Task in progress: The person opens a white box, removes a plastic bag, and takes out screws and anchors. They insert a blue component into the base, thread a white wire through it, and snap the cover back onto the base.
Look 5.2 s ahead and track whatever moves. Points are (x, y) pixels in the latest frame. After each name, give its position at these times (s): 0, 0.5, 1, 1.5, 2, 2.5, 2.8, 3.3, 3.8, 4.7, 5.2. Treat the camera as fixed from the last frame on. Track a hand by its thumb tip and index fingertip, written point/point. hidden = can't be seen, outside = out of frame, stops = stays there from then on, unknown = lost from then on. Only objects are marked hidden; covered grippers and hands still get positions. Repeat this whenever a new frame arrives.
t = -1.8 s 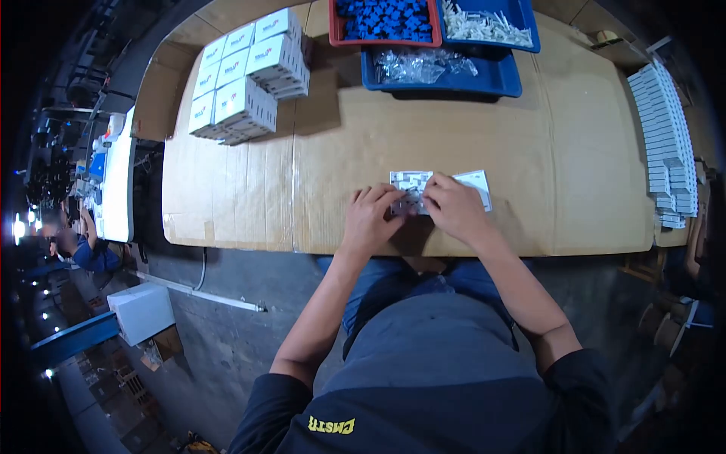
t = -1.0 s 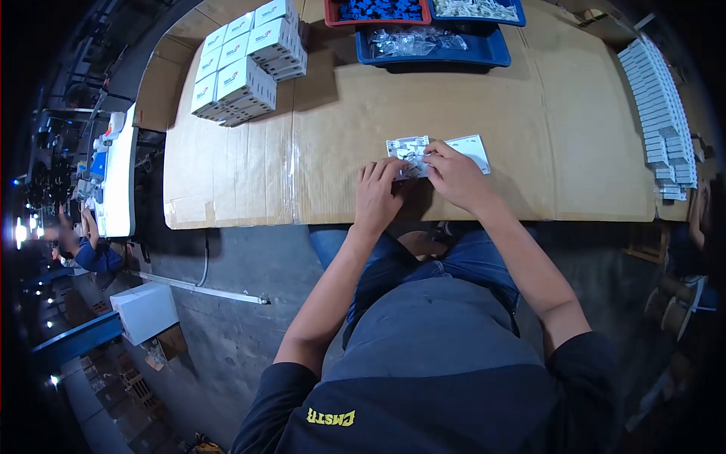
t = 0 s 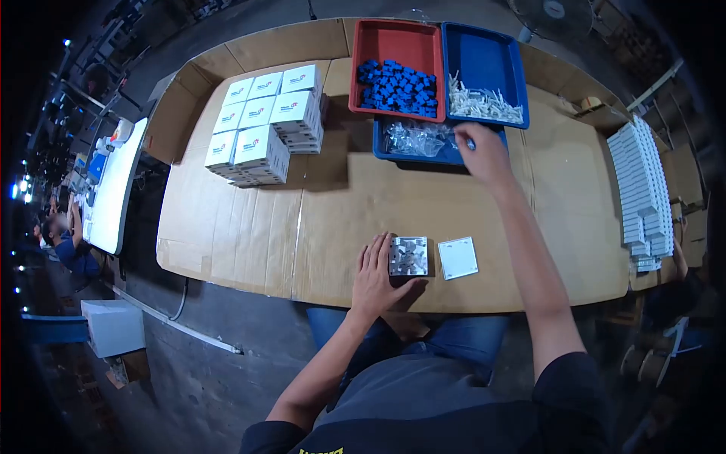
white plastic box base: (408, 255) (408, 255) (408, 255) (408, 255) (407, 256) (402, 254) (402, 254) (403, 254) (408, 254) (432, 271) (453, 273)
white square cover: (458, 258) (458, 258) (458, 258) (458, 258) (458, 258) (458, 258) (458, 258) (458, 258) (458, 258) (495, 268) (517, 283)
small blue connector: hidden hidden (434, 89) (456, 204) (413, 231) (396, 244) (390, 243) (391, 242) (392, 243) (460, 268) (483, 274)
small clear bag of screws: (408, 259) (408, 259) (408, 259) (408, 259) (408, 259) hidden hidden hidden (409, 258) (430, 274) (451, 271)
left hand: (416, 280)/(387, 236) (415, 276)/(385, 235) (414, 277)/(386, 236) (412, 280)/(385, 237) (410, 276)/(383, 237) (408, 275)/(381, 236) (407, 277)/(381, 236) (408, 274)/(382, 236) (408, 274)/(382, 235) (412, 257)/(439, 234) (457, 284)/(462, 241)
right hand: (460, 137)/(458, 131) (430, 88)/(423, 75) (439, 104)/(439, 78) (466, 200)/(449, 199) (414, 235)/(410, 225) (399, 253)/(395, 235) (395, 252)/(391, 235) (398, 251)/(393, 236) (422, 262)/(417, 234) (507, 273)/(504, 240) (541, 289)/(510, 253)

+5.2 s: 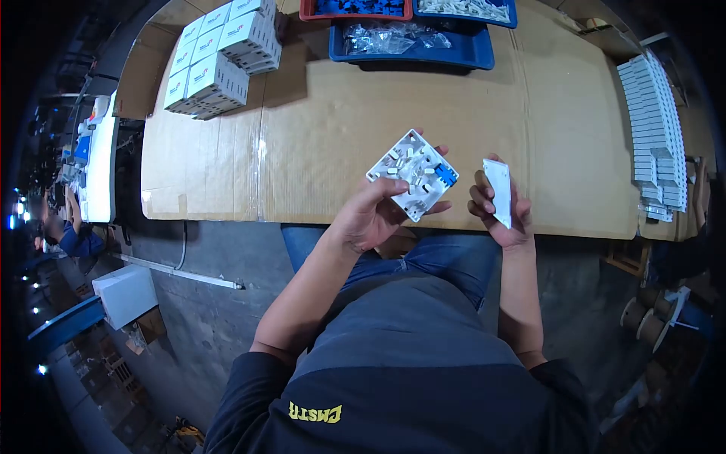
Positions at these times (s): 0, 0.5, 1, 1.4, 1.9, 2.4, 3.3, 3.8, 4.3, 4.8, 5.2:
white plastic box base: (412, 175) (394, 176) (382, 175) (365, 187) (349, 174) (350, 170) (363, 156) (365, 159) (367, 167) stops
white square cover: (498, 192) (458, 160) (449, 150) stops
small blue connector: (446, 175) (428, 181) (411, 191) (390, 204) (377, 194) (382, 187) (392, 173) (396, 177) (392, 187) stops
small clear bag of screws: (410, 173) (393, 174) (380, 169) (358, 179) (340, 165) (344, 160) (361, 149) (363, 150) (364, 161) stops
left hand: (404, 183)/(420, 135) (383, 182)/(399, 137) (373, 171)/(371, 137) (350, 179)/(347, 139) (327, 175)/(330, 129) (333, 172)/(340, 127) (341, 158)/(353, 119) (348, 157)/(349, 116) (344, 172)/(341, 126) (345, 172)/(336, 130) (345, 169)/(343, 131)
right hand: (528, 203)/(489, 156) (448, 171)/(466, 141) (415, 181)/(394, 168) (390, 191)/(360, 184) (371, 179)/(333, 175) (374, 176)/(338, 169) (392, 155)/(381, 144) (396, 159)/(377, 151) (394, 173)/(380, 163) stops

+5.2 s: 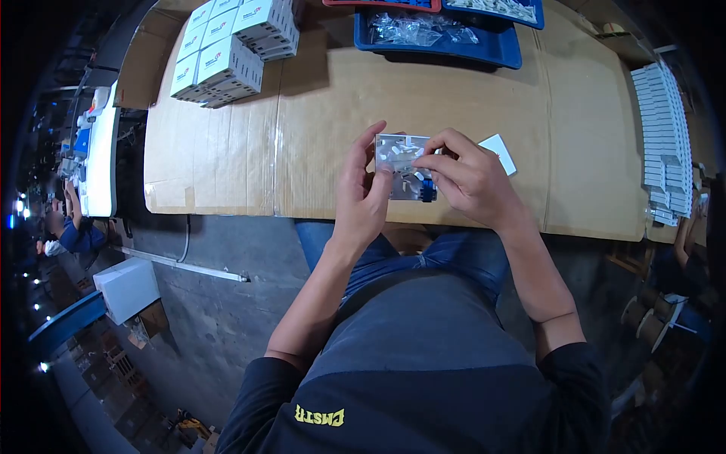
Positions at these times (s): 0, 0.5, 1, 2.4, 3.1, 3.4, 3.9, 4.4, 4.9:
white plastic box base: (405, 168) (403, 165) (402, 165) (430, 167) (458, 154) (465, 153) (458, 154) (457, 147) (457, 139)
white square cover: (498, 154) (498, 154) (487, 164) (547, 142) (487, 123) (474, 117) (457, 123) (451, 120) (460, 115)
small blue connector: (428, 190) (424, 187) (420, 189) (460, 189) (484, 176) (490, 174) (482, 168) (481, 164) (481, 153)
small clear bag of screws: (403, 161) (402, 161) (400, 161) (429, 164) (457, 152) (464, 152) (457, 152) (454, 145) hidden
left hand: (383, 166)/(382, 125) (383, 158)/(376, 121) (373, 148)/(383, 129) (383, 139)/(444, 128) (420, 123)/(470, 129) (430, 122)/(475, 122) (421, 118)/(465, 120) (425, 115)/(467, 115) (434, 105)/(476, 111)
right hand: (437, 175)/(423, 164) (471, 156)/(460, 138) (500, 194)/(482, 151) (591, 141)/(531, 75) (496, 126)/(467, 91) (487, 133)/(459, 103) (472, 142)/(448, 114) (463, 129)/(441, 112) (457, 114)/(437, 108)

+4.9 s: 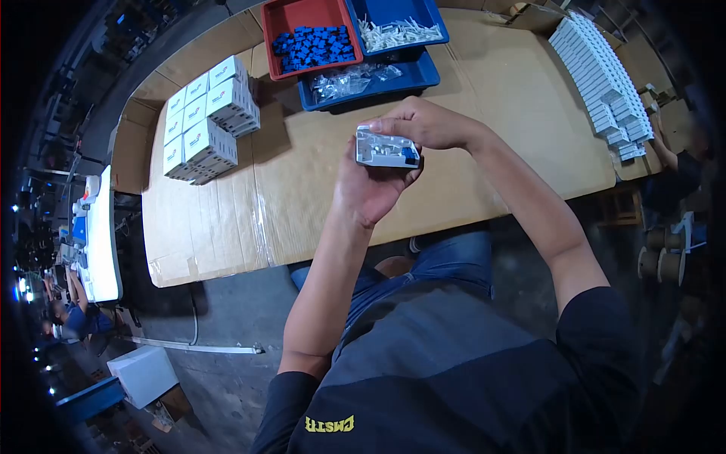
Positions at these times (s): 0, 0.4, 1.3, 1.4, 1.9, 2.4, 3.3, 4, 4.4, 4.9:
white plastic box base: (387, 151) (379, 152) (387, 138) (387, 133) (385, 140) (363, 146) (349, 164) (410, 160) (436, 191) (441, 262)
white square cover: (372, 128) (362, 128) (368, 117) (369, 112) (369, 120) (362, 135) (357, 172) (413, 170) (438, 199) (447, 271)
small blue connector: (408, 154) (401, 154) (410, 139) (411, 134) (410, 142) hidden hidden hidden hidden hidden
left hand: (362, 132)/(392, 124) (355, 134)/(387, 123) (362, 113)/(394, 107) (362, 113)/(390, 106) (362, 122)/(388, 109) (335, 121)/(367, 109) (357, 179)/(359, 164) (404, 176)/(394, 146) (435, 209)/(425, 181) (428, 252)/(455, 259)
right hand: (373, 130)/(365, 134) (360, 129)/(371, 145) (368, 119)/(362, 121) (371, 116)/(360, 118) (378, 125)/(364, 123) (371, 150)/(347, 119) (377, 180)/(376, 161) (421, 173)/(419, 147) (450, 205)/(449, 178) (462, 270)/(453, 227)

